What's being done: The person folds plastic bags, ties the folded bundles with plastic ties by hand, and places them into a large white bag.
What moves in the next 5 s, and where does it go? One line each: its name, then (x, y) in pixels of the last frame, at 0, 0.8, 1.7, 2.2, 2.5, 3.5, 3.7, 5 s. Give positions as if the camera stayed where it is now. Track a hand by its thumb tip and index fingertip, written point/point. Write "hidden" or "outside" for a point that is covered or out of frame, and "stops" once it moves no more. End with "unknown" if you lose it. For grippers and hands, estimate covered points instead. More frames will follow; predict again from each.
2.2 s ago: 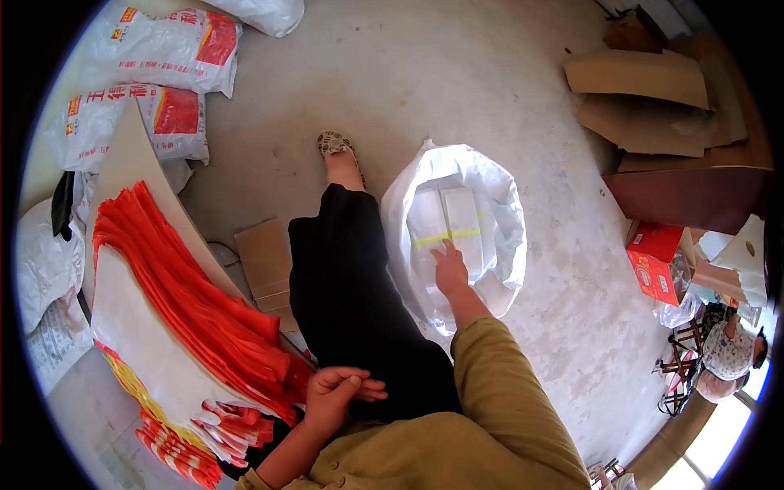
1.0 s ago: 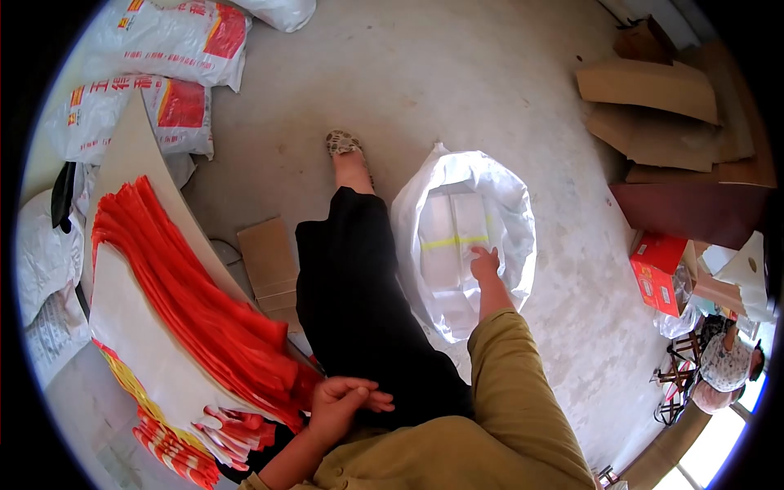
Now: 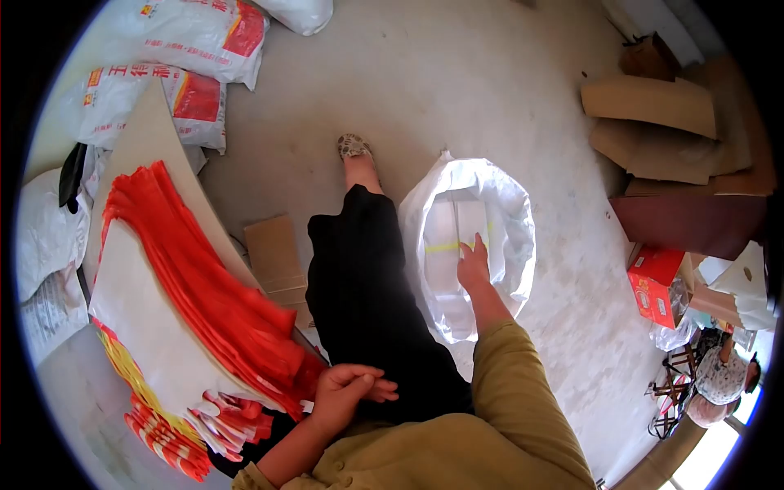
thin stack of white plastic bags: (152, 323) (152, 323) (152, 323) (152, 323) (153, 341) (191, 382) (194, 400) (181, 337)
left hand: (368, 375)/(382, 371) (298, 448)/(302, 435) (173, 390)/(154, 371) (171, 408)/(155, 393) (190, 423)/(167, 413) (184, 480)/(167, 463) (221, 473)/(197, 464) (189, 418)/(187, 402)
right hand: (462, 260)/(460, 244) (306, 327)/(288, 309) (198, 413)/(168, 400) (197, 398)/(176, 396) (184, 410)/(170, 409) (189, 370)/(173, 364) (137, 466)/(113, 450) (151, 357)/(130, 342)

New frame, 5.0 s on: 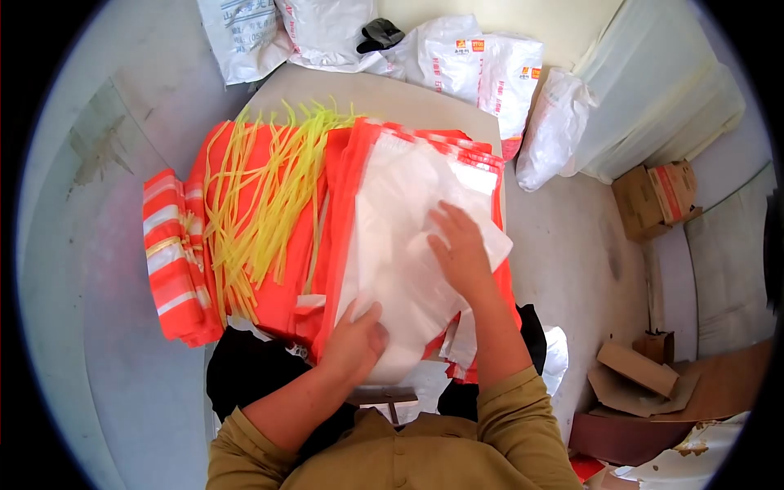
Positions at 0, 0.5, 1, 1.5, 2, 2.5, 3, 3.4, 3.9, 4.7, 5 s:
thin stack of white plastic bags: (416, 255) (425, 251) (403, 241) (414, 222) (405, 228) (405, 236) stops
left hand: (375, 304)/(375, 292) (430, 342)/(445, 349) (453, 336)/(453, 333) (444, 356)/(447, 346) (445, 358)/(446, 349) (448, 364)/(457, 359) (332, 291)/(329, 259) (335, 287)/(333, 260) (339, 285)/(336, 258) (332, 281)/(330, 256) (350, 290)/(340, 260)
right hand: (432, 241)/(434, 211) (442, 198)/(449, 166) (405, 196)/(393, 159) (398, 264)/(392, 228) (411, 288)/(395, 264) (455, 347)/(452, 329) (448, 330)/(442, 319) (411, 294)/(403, 279) (401, 286)/(397, 273) stops

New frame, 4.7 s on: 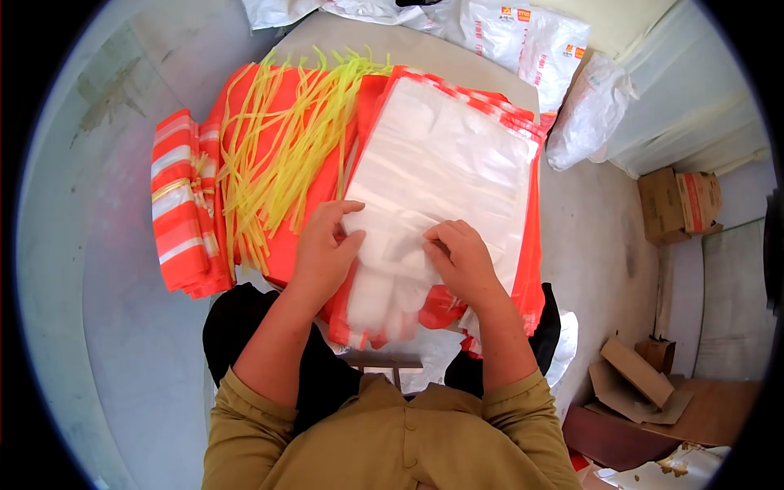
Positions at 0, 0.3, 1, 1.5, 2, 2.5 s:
left hand: (355, 234)/(355, 206) (374, 246)/(367, 212) (379, 243)/(373, 215) (395, 282)/(404, 259) (401, 293)/(420, 264) (414, 275)/(419, 263)
right hand: (430, 249)/(430, 241) (430, 247)/(430, 236) (431, 294)/(426, 288) (447, 295)/(448, 287) (445, 292)/(442, 281) (442, 280)/(446, 265)

